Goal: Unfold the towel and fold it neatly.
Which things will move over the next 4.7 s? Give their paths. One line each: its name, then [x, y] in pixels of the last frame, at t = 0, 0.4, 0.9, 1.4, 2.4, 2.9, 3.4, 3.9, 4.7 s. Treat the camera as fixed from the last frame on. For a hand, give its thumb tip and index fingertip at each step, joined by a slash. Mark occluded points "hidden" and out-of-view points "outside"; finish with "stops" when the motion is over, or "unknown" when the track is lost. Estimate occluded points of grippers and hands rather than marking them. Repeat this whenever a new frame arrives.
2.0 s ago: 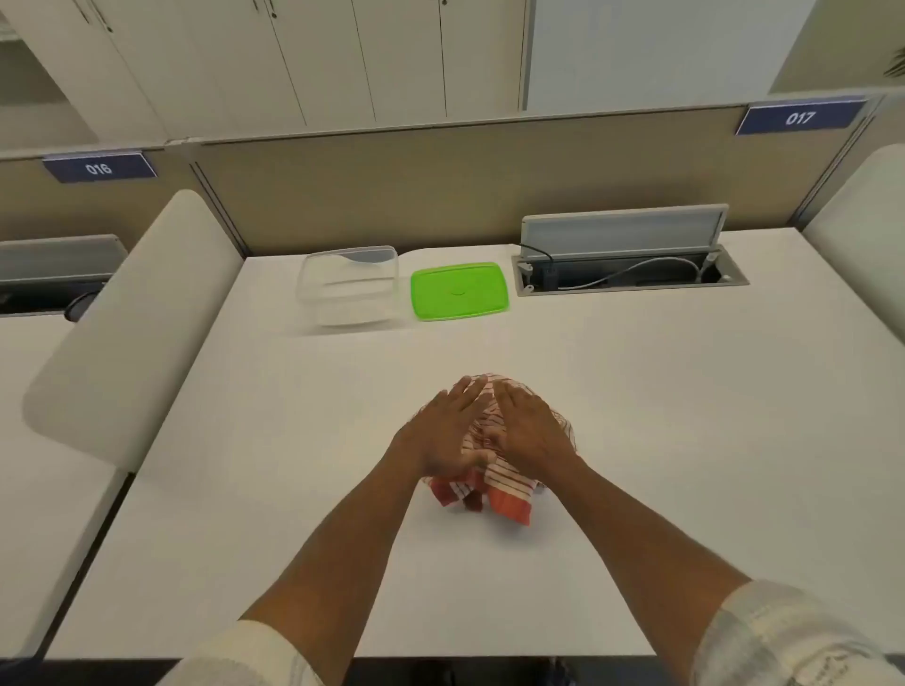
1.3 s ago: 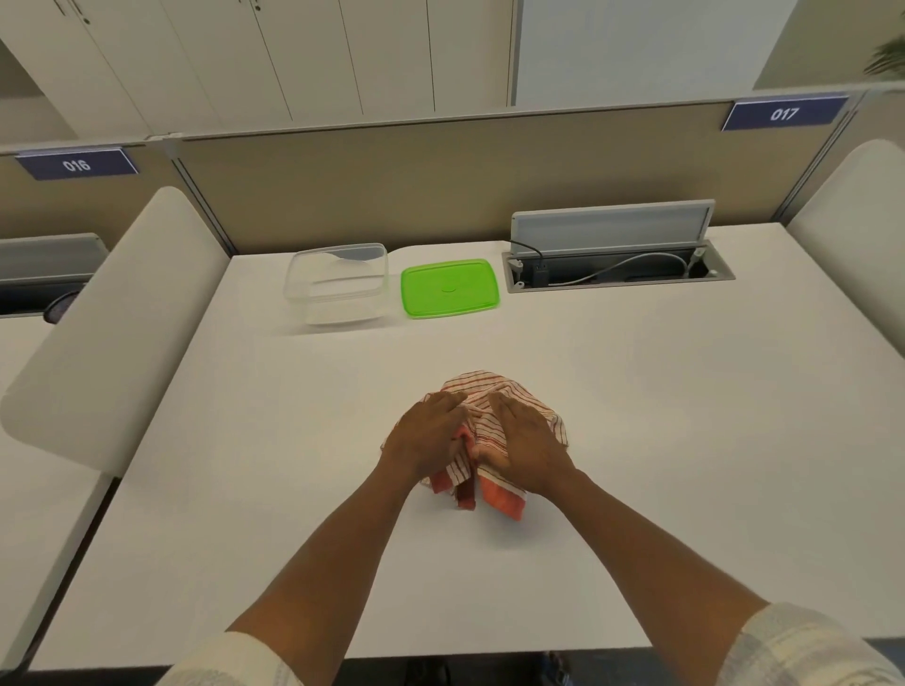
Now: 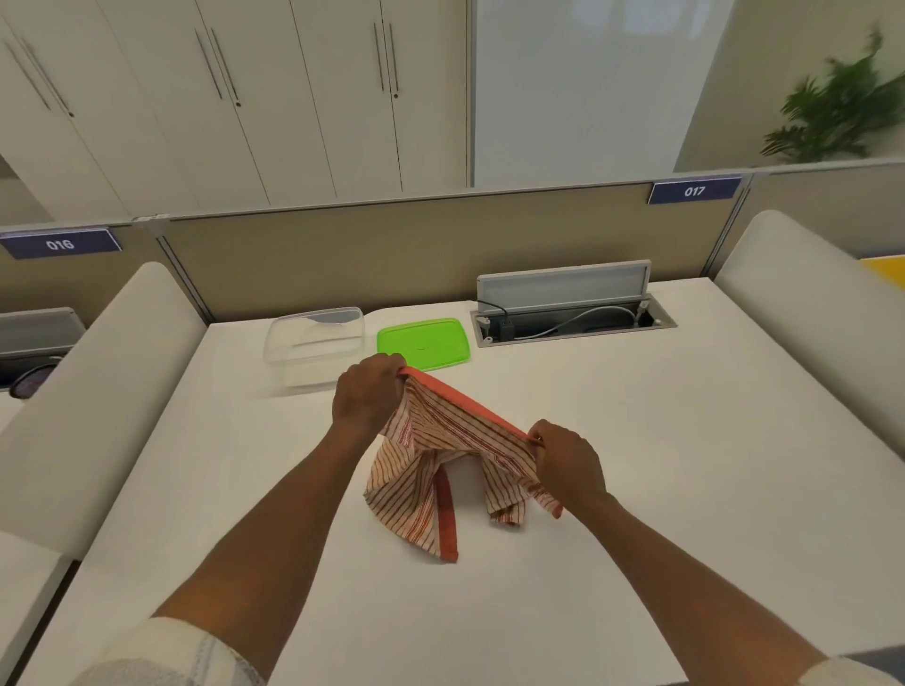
red and white checked towel: [452, 446] [467, 418] [475, 339] [481, 316] [485, 429] [478, 410] stops
left hand: [398, 371]/[400, 371] [364, 320]/[376, 322] [338, 225]/[344, 228] [329, 288]/[339, 278] [358, 400]/[360, 399] [369, 374]/[368, 376] [376, 374]/[376, 376] [386, 379]/[365, 385] [378, 389]/[371, 388]
right hand: [539, 445]/[535, 448] [582, 370]/[581, 376] [610, 230]/[606, 230] [647, 279]/[633, 268] [608, 412]/[615, 416] [572, 355]/[579, 365] [569, 368]/[577, 373] [483, 395]/[485, 379] [377, 462]/[376, 444]

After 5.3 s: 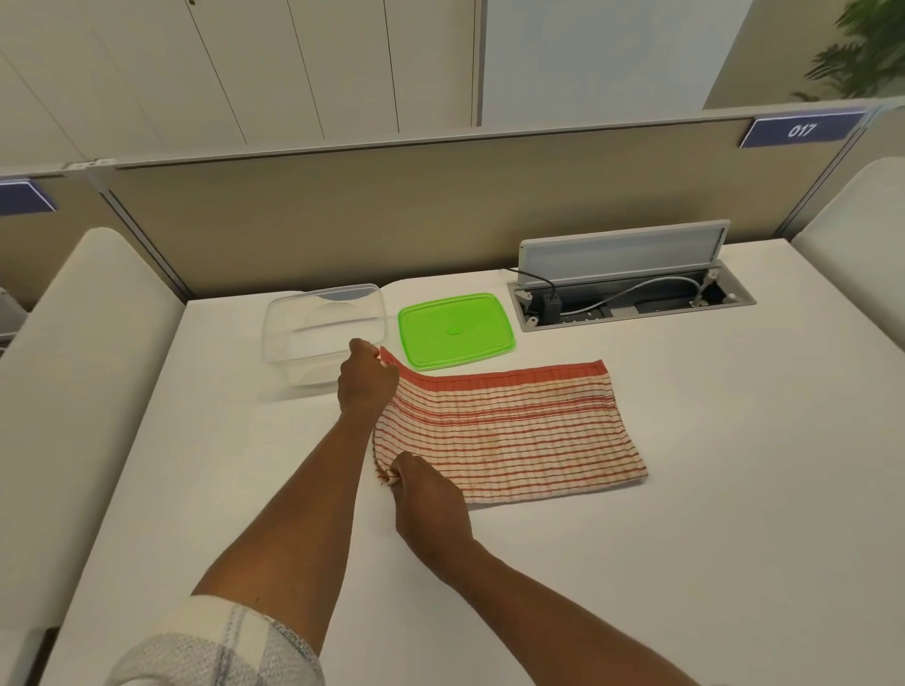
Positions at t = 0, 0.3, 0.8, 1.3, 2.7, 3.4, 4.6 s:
red and white checked towel: [506, 431] [542, 436] [575, 427] [583, 425] [567, 428] [577, 400] [554, 385]
left hand: [388, 362]/[374, 354] [449, 338]/[431, 322] [573, 352]/[554, 329] [600, 362]/[579, 343] [530, 507]/[526, 474] [521, 416]/[516, 411] [513, 371]/[510, 354]
right hand: [393, 483]/[394, 468] [460, 459]/[460, 450] [593, 444]/[601, 441] [621, 433]/[628, 453] [639, 483]/[623, 458] [639, 414]/[639, 417] [576, 346]/[574, 332]

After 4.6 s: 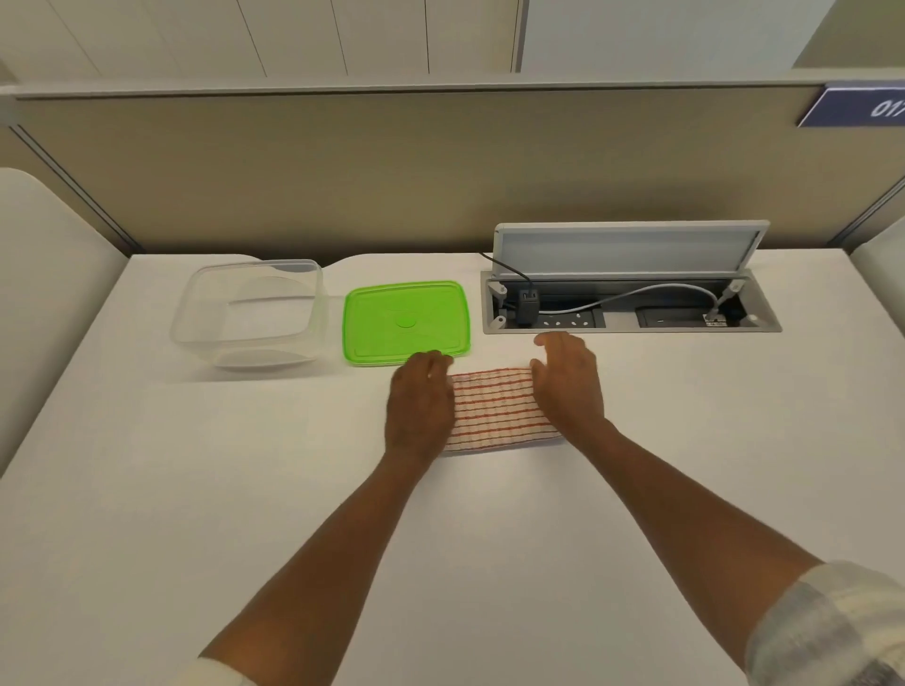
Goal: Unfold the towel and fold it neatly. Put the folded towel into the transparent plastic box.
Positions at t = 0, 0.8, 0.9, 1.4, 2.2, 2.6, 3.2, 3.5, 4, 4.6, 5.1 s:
red and white checked towel: [493, 409] [494, 408] [494, 408] [494, 408] [492, 415] [486, 426] [468, 439] [435, 418] [339, 342] [263, 284] [280, 306]
left hand: [447, 386]/[449, 364] [484, 423]/[471, 380] [485, 425]/[471, 380] [446, 406]/[418, 377] [438, 409]/[427, 415] [425, 419]/[413, 421] [396, 442]/[382, 441] [356, 425]/[345, 426] [238, 333]/[231, 340] [170, 264]/[166, 270] [198, 280]/[193, 278]
right hand: [531, 365]/[533, 346] [501, 416]/[514, 371] [504, 414]/[518, 369] [536, 397]/[562, 359] [539, 405]/[561, 392] [536, 419]/[554, 407] [530, 440]/[550, 422] [494, 415]/[516, 399] [377, 323]/[396, 310] [275, 262]/[290, 255] [284, 274]/[297, 266]

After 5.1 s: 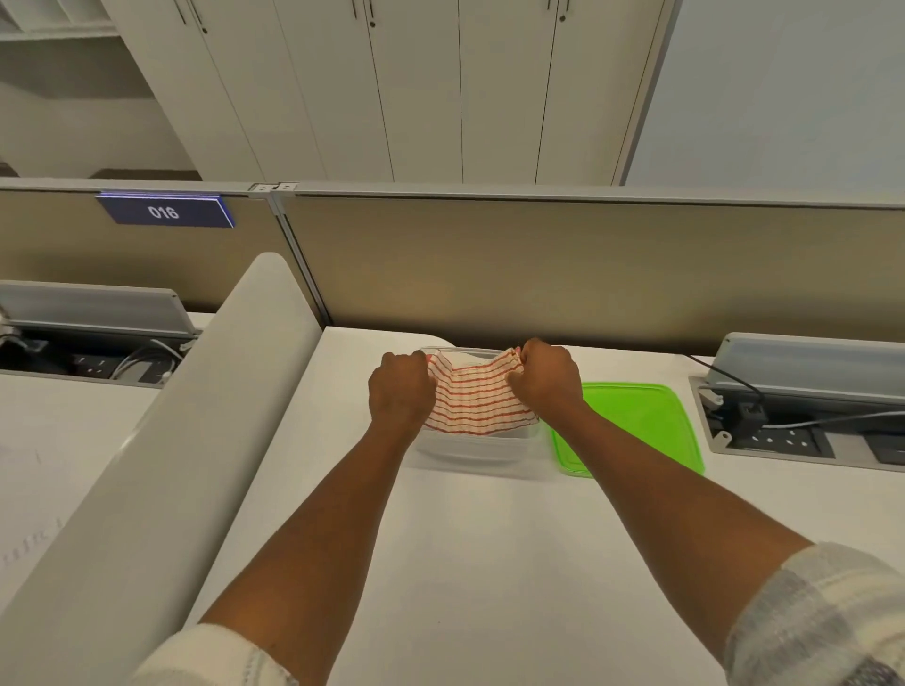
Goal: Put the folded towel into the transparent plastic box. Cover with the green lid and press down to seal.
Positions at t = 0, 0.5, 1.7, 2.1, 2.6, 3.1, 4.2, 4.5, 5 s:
red and white checked towel: [474, 395] [479, 406] [484, 412] stops
green plastic lid: [629, 426] [629, 426] [629, 426] [620, 429] [616, 429] [649, 420] [533, 411] [494, 400] [482, 401]
left hand: [430, 371]/[419, 367] [432, 396]/[424, 374] [533, 413]/[544, 392] [604, 465]/[618, 454] [601, 472]/[603, 457] [610, 451]/[632, 450] [471, 411]/[452, 371] [441, 397]/[408, 366] [437, 393]/[406, 368]
right hand: [517, 372]/[525, 364] [536, 380]/[533, 379] [602, 392]/[610, 383] [678, 442]/[682, 422] [705, 484]/[690, 455] [765, 468]/[735, 441] [634, 416]/[639, 410] [566, 398]/[575, 387] [539, 398]/[553, 380]

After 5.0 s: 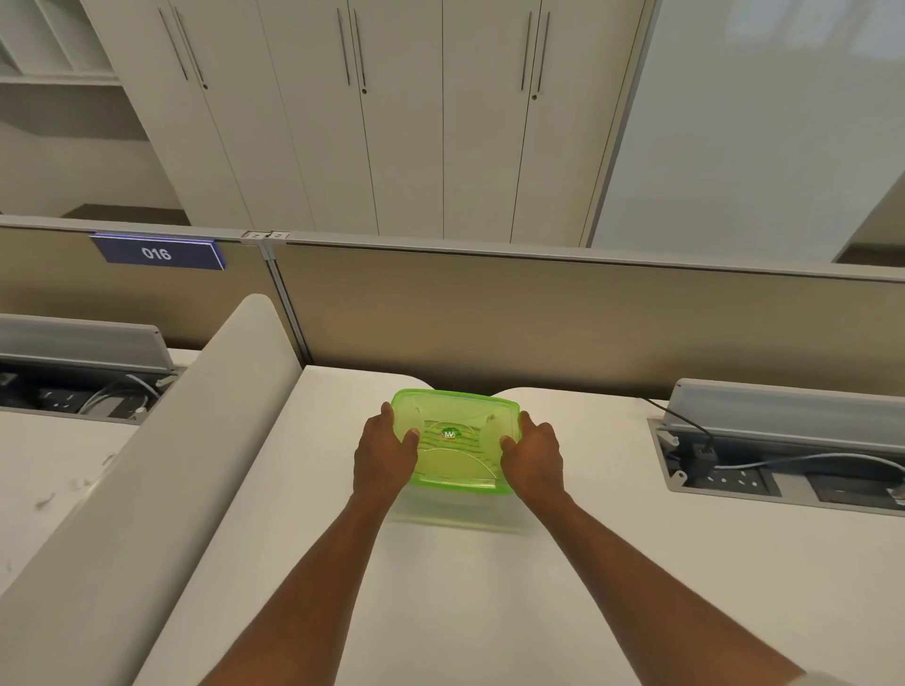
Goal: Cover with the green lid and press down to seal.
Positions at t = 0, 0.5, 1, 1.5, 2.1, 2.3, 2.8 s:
left hand: [412, 430]/[383, 406] [411, 425]/[389, 398] [409, 428]/[389, 395] [409, 428]/[389, 395] [409, 432]/[389, 398] [415, 427]/[392, 397] [452, 435]/[439, 401]
right hand: [508, 437]/[521, 419] [507, 435]/[522, 406] [506, 437]/[522, 407] [507, 438]/[522, 409] [509, 436]/[520, 407] [498, 429]/[525, 401] [468, 434]/[483, 402]

